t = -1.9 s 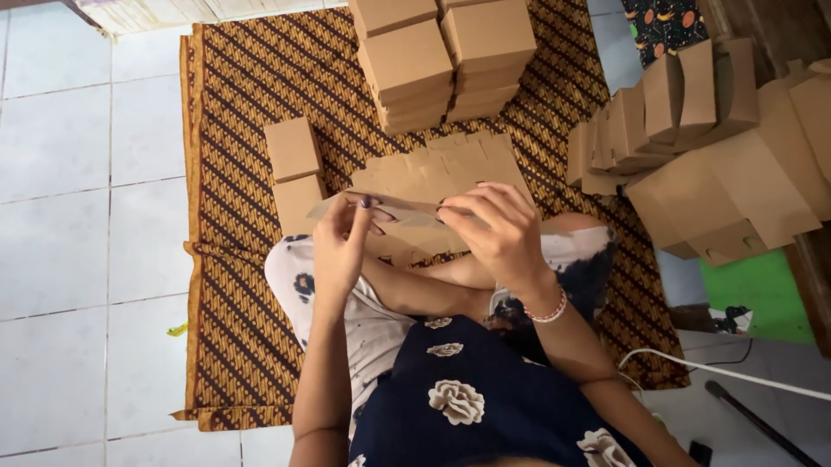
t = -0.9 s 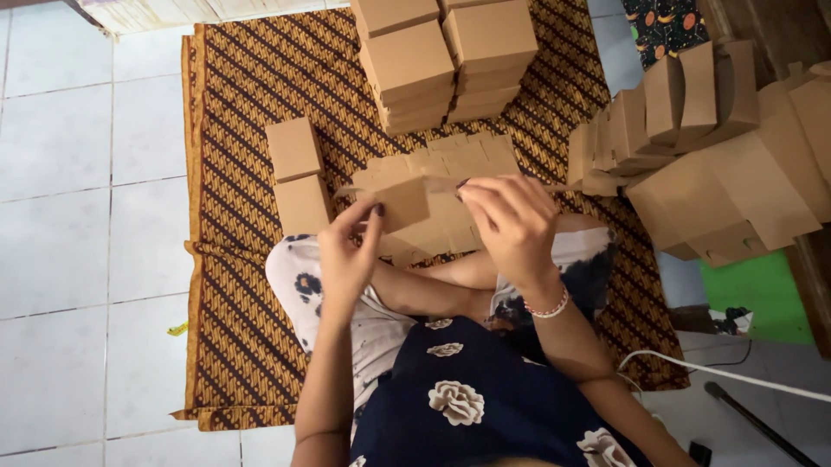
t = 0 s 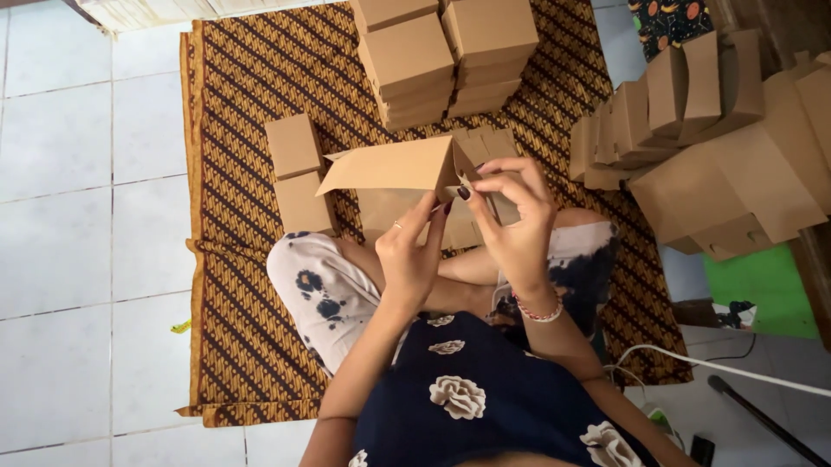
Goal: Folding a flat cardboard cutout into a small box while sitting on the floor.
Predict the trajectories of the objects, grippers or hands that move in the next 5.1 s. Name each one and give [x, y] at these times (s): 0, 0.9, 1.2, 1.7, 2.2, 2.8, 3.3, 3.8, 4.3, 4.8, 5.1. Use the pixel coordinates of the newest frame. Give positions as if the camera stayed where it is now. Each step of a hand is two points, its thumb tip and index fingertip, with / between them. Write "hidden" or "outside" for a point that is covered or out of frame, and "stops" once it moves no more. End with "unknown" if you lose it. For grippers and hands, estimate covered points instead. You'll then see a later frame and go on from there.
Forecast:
brown cardboard box cutout: [418, 171] [416, 172] [414, 170] [418, 170] [408, 189] [443, 175] [434, 182] [416, 170] [421, 173] [419, 210] [417, 210]
left hand: [439, 210]/[435, 189] [435, 209]/[433, 184] [433, 209]/[427, 183] [446, 216]/[435, 186] [439, 215]/[440, 188] [392, 206]/[403, 185] [452, 250]/[442, 227] [454, 240]/[449, 229] [461, 235]/[446, 233] [480, 221]/[477, 215] [473, 209]/[474, 200]
right hand: [469, 188]/[471, 192] [455, 195]/[452, 190] [459, 191]/[460, 193] [449, 193]/[454, 195] [477, 174]/[482, 174] [526, 162]/[537, 167] [545, 159]/[550, 139] [463, 265]/[467, 225] [459, 224]/[456, 224] [475, 185]/[466, 189] [479, 180]/[475, 183]

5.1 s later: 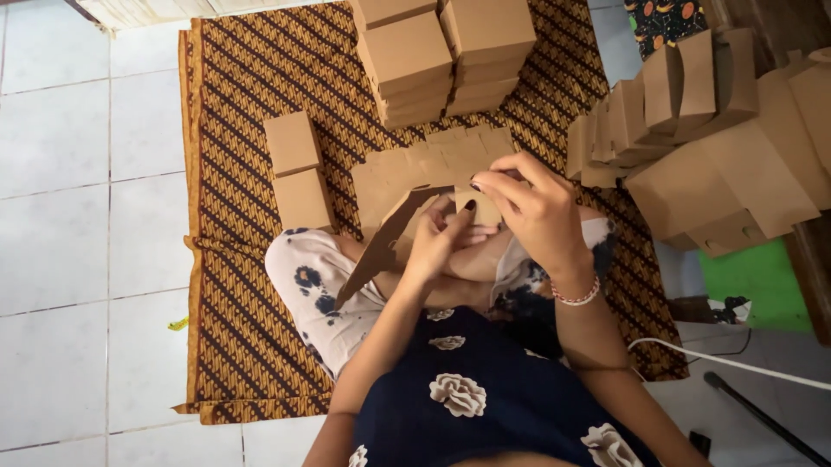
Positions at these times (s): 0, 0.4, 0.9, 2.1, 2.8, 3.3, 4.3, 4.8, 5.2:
brown cardboard box cutout: [418, 208] [418, 198] [416, 196] [416, 197] [419, 194] [424, 196] [448, 192] [447, 189] [439, 177]
left hand: [473, 207]/[474, 198] [468, 192]/[470, 194] [467, 188]/[473, 186] [466, 197]/[469, 181] [456, 189]/[472, 194] [481, 210]/[483, 194] [399, 175]/[444, 198] [425, 190]/[429, 176] [447, 188]/[436, 173]
right hand: [480, 177]/[476, 181] [484, 178]/[482, 178] [486, 179]/[481, 179] [484, 179]/[482, 180] [486, 197]/[491, 190] [469, 205]/[459, 198] [489, 179]/[485, 181] [497, 167]/[495, 170] [489, 166]/[492, 168]

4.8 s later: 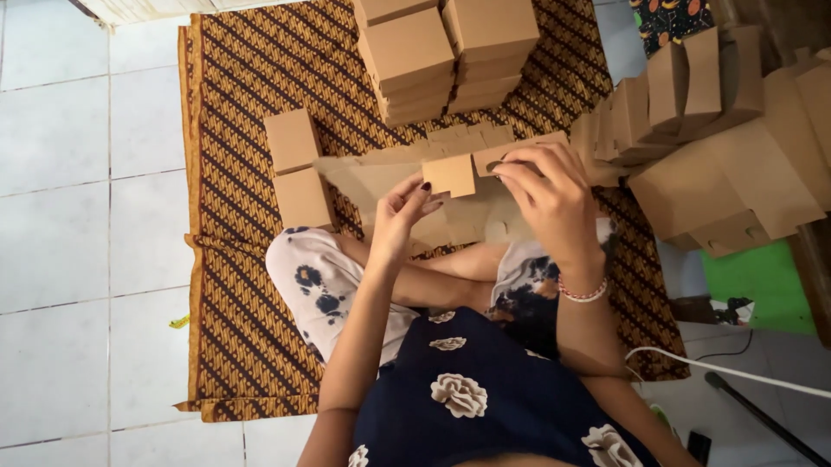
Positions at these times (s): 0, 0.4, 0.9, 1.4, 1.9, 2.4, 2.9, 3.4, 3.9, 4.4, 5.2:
brown cardboard box cutout: [448, 188] [441, 176] [429, 194] [430, 194] [430, 194] [430, 195] [409, 186] [413, 182] [412, 187] [438, 208] [439, 205]
left hand: [427, 189]/[430, 175] [448, 187]/[437, 172] [470, 194]/[450, 192] [477, 190]/[458, 191] [474, 197]/[459, 190] [469, 199]/[457, 189] [448, 180]/[435, 180] [470, 202]/[461, 192] [477, 200]/[471, 193] [415, 166]/[436, 189] [417, 181]/[416, 171]
right hand: [499, 167]/[497, 169] [491, 165]/[494, 168] [484, 170]/[486, 172] [481, 170]/[485, 172] [473, 171]/[477, 171] [473, 172]/[477, 176] [458, 207]/[448, 189] [431, 212]/[422, 190] [432, 193]/[433, 194] [466, 170]/[468, 171] [468, 169]/[471, 172]

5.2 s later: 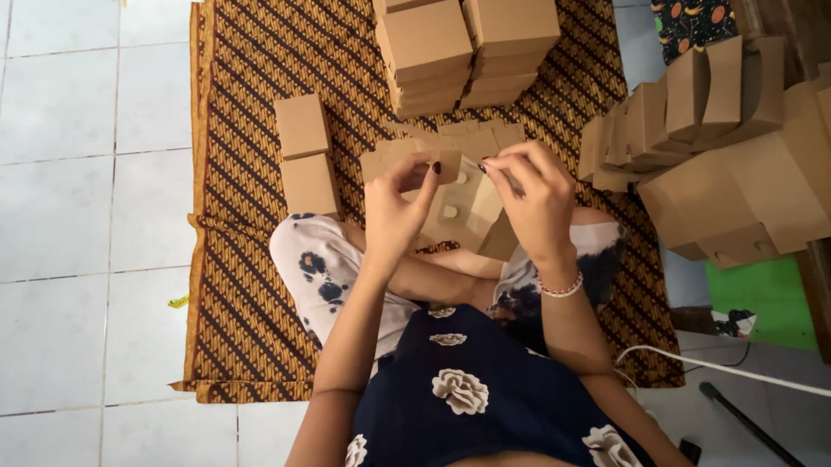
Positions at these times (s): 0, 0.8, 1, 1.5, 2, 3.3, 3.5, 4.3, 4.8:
brown cardboard box cutout: [454, 197] [457, 188] [457, 188] [449, 189] [443, 189] [443, 170] [445, 168] [458, 180] [438, 160]
left hand: [434, 171]/[434, 161] [463, 184]/[462, 155] [459, 185]/[461, 157] [461, 184]/[461, 159] [462, 183]/[460, 160] [463, 183]/[457, 156] [474, 183]/[467, 156] [383, 155]/[399, 152] [429, 184]/[423, 166]
right hand: [487, 162]/[489, 166] [490, 161]/[495, 165] [489, 160]/[494, 164] [486, 160]/[491, 160] [477, 161]/[481, 160] [465, 167]/[476, 166] [469, 171]/[481, 168] [532, 165]/[534, 179] [527, 150]/[533, 146]

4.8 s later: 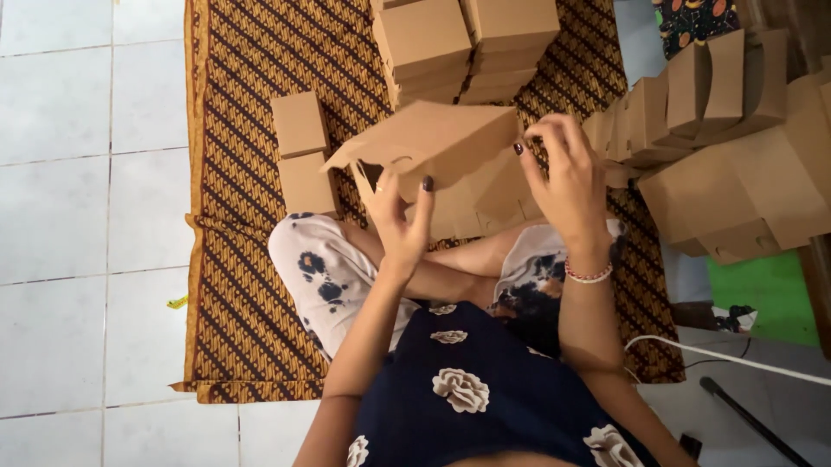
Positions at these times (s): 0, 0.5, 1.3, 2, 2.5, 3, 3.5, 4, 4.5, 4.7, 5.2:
brown cardboard box cutout: [435, 158] [415, 159] [423, 160] [435, 187] [437, 182] stops
left hand: [426, 183]/[420, 164] [458, 200]/[445, 185] [471, 199]/[459, 191] [475, 188]/[482, 186] [457, 173]/[473, 168] [456, 169]/[468, 159] [454, 169]/[467, 160] [454, 166]/[466, 162] [459, 169]/[465, 164] [458, 168]/[463, 163] [443, 164]/[453, 169]
right hand: [526, 147]/[531, 143] [431, 210]/[438, 187] [439, 190]/[454, 198] [464, 148]/[480, 157] [472, 149]/[484, 150] [468, 148]/[482, 150] [468, 147]/[483, 150] [472, 149]/[481, 151] [470, 148]/[484, 148] [470, 148]/[484, 147] [473, 162]/[474, 163]

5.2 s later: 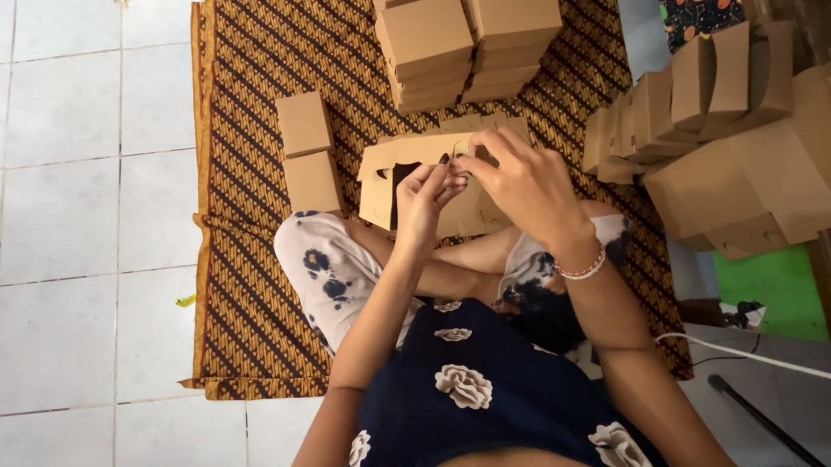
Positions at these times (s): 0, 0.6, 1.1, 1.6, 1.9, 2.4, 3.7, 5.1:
brown cardboard box cutout: [435, 176] [439, 176] [445, 174] [439, 172] [435, 167] [438, 178] [440, 191] [448, 166]
left hand: [444, 163]/[454, 168] [450, 168]/[459, 158] [388, 177]/[423, 166] [383, 168]/[416, 157] [392, 160]/[421, 152] [418, 162]/[437, 173] [420, 153]/[437, 168] [460, 177]/[438, 156]
right hand: [473, 159]/[474, 160] [465, 147]/[467, 151] [492, 130]/[499, 139] [493, 129]/[495, 135] [485, 143]/[489, 127] [478, 149]/[464, 124] [463, 163]/[470, 162] [476, 142]/[479, 146]

